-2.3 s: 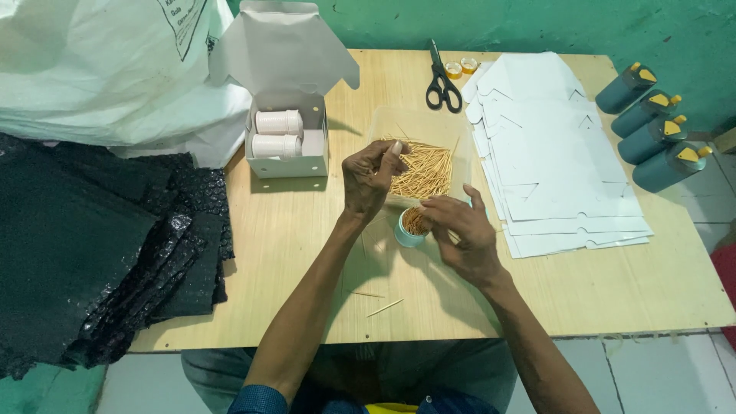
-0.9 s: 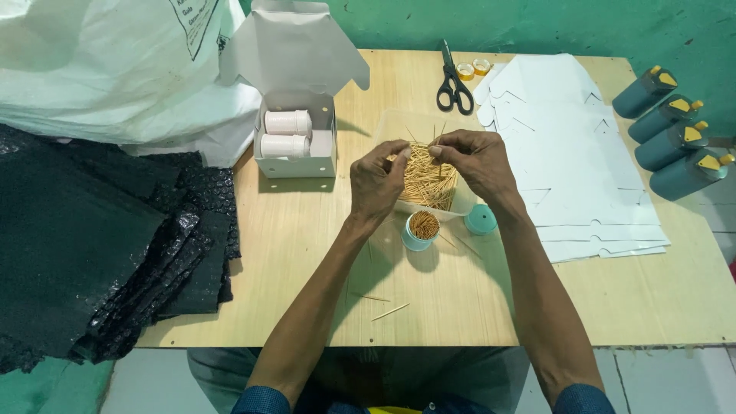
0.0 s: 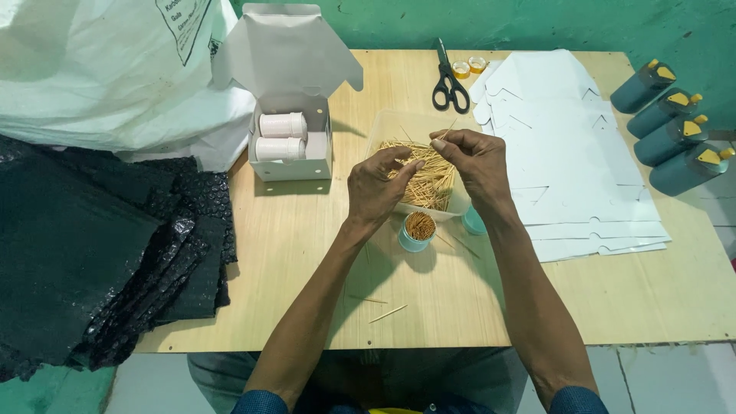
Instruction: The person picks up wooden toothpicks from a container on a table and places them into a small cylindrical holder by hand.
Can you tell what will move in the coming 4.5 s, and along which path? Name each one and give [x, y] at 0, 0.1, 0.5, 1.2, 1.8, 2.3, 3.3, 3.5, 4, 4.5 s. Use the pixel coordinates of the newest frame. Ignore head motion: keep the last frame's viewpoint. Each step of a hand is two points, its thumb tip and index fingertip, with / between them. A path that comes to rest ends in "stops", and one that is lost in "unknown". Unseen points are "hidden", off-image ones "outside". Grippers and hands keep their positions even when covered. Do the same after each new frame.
small bunch of wooden toothpicks: [437, 140] [428, 142] [410, 154] [398, 150] [416, 154] [418, 151] [417, 151] [413, 145] [410, 139] [408, 138]
left hand: [418, 164]/[410, 150] [416, 166]/[414, 153] [407, 160]/[409, 154] [392, 149]/[396, 137] [419, 166]/[422, 161] [419, 164]/[423, 158] [417, 164]/[418, 156] [413, 158]/[414, 153] [411, 153]/[411, 149] [408, 154]/[408, 149]
right hand: [430, 141]/[433, 147] [423, 144]/[427, 150] [426, 155]/[424, 157] [426, 172]/[416, 173] [417, 152]/[419, 146] [420, 149]/[422, 142] [423, 140]/[423, 138] [431, 149]/[422, 144] [427, 159]/[418, 156] [428, 147]/[425, 140]

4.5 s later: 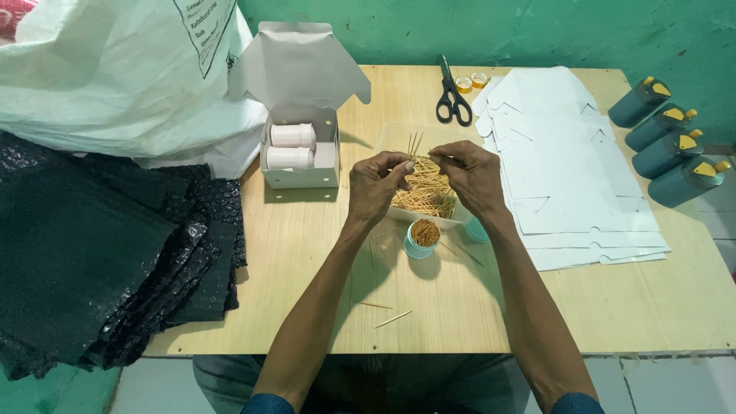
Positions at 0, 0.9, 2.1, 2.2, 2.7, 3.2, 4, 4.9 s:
small bunch of wooden toothpicks: [413, 149] [419, 157] [419, 232] [419, 231] hidden hidden hidden hidden
left hand: [413, 165]/[413, 160] [418, 168]/[418, 159] [417, 159]/[418, 158] [418, 157]/[417, 158] [425, 167]/[421, 158] [400, 162]/[407, 154] [423, 179]/[420, 168] [425, 181]/[429, 172]
right hand: [433, 158]/[430, 151] [423, 158]/[426, 151] [422, 228]/[417, 223] [428, 229]/[421, 226] [418, 256]/[415, 232] [430, 170]/[424, 171] [428, 168]/[428, 163] [424, 167]/[432, 135]

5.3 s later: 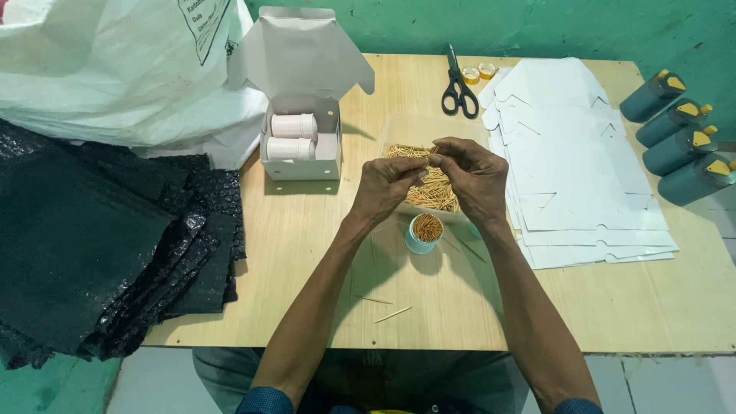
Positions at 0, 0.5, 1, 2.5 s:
small bunch of wooden toothpicks: [428, 161] [428, 158] [428, 157] [422, 147]
left hand: [427, 173]/[435, 160] [427, 170]/[431, 160] [429, 168]/[431, 158] [422, 156]/[419, 148]

